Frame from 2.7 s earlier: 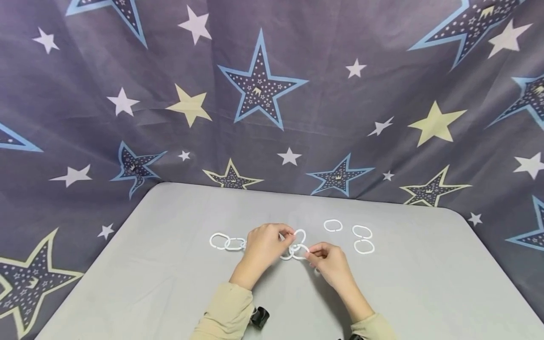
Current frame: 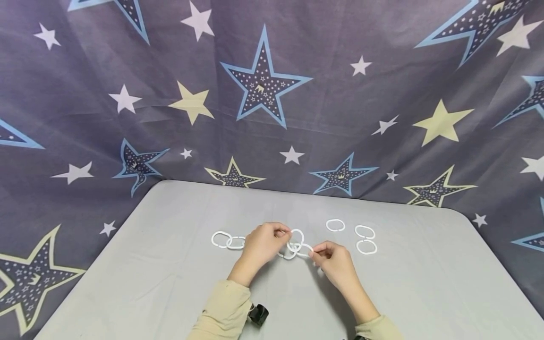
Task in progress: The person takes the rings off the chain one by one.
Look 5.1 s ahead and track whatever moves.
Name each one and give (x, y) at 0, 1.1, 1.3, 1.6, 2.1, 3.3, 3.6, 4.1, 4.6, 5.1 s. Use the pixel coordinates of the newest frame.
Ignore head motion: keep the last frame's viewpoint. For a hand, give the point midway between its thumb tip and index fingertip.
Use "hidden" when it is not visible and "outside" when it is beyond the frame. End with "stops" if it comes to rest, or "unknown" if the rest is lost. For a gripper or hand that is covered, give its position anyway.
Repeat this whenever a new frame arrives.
white plastic ring: (296, 238) (301, 230) (303, 228) (306, 226) (312, 221) stops
left hand: (285, 232) (291, 225) (294, 221) (297, 219) (303, 216) (304, 216) (301, 217) (291, 234) (287, 247) (290, 246)

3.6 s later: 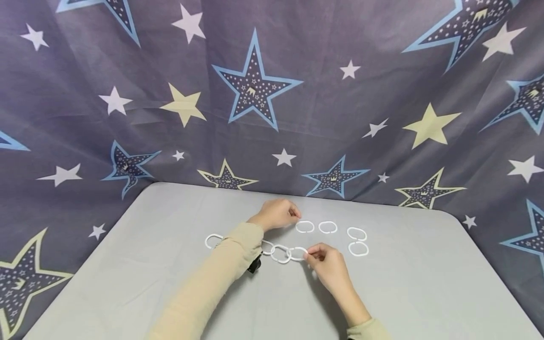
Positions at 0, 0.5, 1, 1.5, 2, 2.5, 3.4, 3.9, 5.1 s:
white plastic ring: (298, 253) (298, 254) (298, 254) (298, 253) (297, 251) (292, 255) (287, 259) (289, 258) (311, 245)
white plastic ring: (281, 254) (281, 254) (282, 255) (286, 252) (286, 249) (286, 245) (285, 245) (285, 245) (281, 242)
chain of white plastic rings: (215, 241) (215, 241) (215, 241) (220, 248) (226, 247) (222, 246) (215, 248) (218, 245) (218, 243)
left hand: (294, 219) (284, 236) (280, 249) (283, 248) (281, 242) (279, 239) (278, 238) (278, 237) (275, 235)
right hand: (300, 255) (300, 254) (300, 254) (300, 253) (299, 252) (292, 258) (288, 263) (288, 264) (314, 247)

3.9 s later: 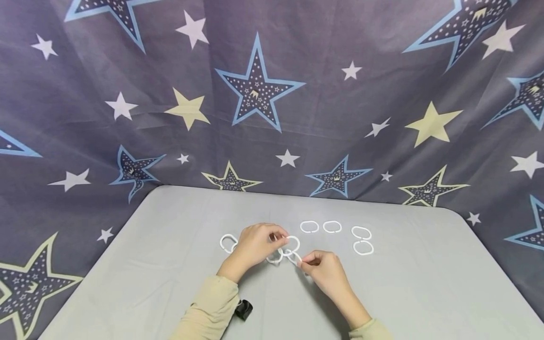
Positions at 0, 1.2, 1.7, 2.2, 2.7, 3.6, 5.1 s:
white plastic ring: (294, 258) (316, 244) (331, 242) (337, 242) stops
white plastic ring: (291, 245) (286, 242) (285, 242) (285, 240) (282, 239) (280, 238) (275, 236)
chain of white plastic rings: (230, 244) (230, 242) (228, 242) (229, 243) (229, 246) (225, 244) (246, 249)
left hand: (283, 237) (280, 235) (279, 234) (278, 233) (276, 232) (274, 230) (269, 229)
right hand: (293, 263) (318, 246) (333, 243) (340, 243) (342, 244) (334, 239) (272, 237)

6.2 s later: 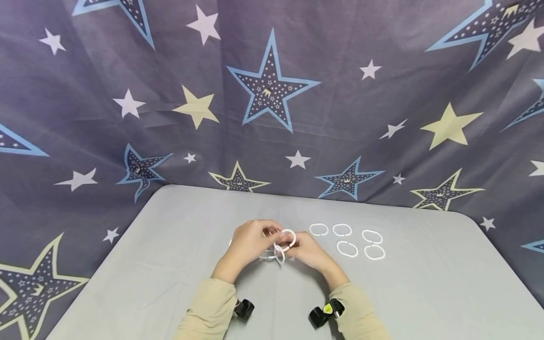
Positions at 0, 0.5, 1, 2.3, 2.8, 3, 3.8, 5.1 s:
white plastic ring: (286, 240) (284, 238) (273, 237) (264, 240) (261, 238) (259, 237) (263, 222) (283, 225)
white plastic ring: (280, 254) (279, 253) (273, 249) (275, 243) (275, 243) (275, 244) (274, 248) (276, 250)
chain of white plastic rings: (267, 256) (266, 255) (254, 251) stops
left hand: (279, 232) (277, 232) (267, 230) (254, 235) (252, 233) (250, 231) (255, 215) (278, 218)

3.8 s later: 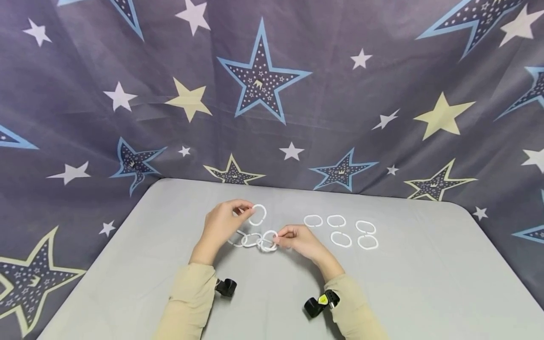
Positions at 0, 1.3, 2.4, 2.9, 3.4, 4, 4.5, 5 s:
white plastic ring: (257, 214) (278, 218) stops
left hand: (249, 208) (272, 211) (277, 212) (271, 221) (264, 238) (262, 241) (260, 240) (264, 239)

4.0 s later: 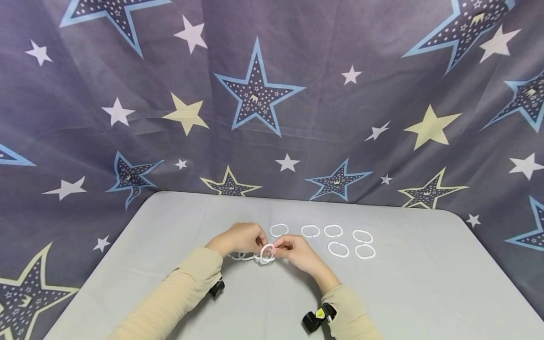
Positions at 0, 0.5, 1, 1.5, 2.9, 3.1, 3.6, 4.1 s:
white plastic ring: (268, 253) (267, 250) (267, 250) (265, 248) (263, 251) (264, 250) (268, 243) (278, 234)
chain of white plastic rings: (250, 256) (247, 257) (249, 261) (247, 261) (248, 265) (248, 265) (258, 267) (258, 267)
right hand: (266, 251) (266, 245) (263, 245) (262, 242) (260, 243) (260, 242) (265, 238) (275, 230)

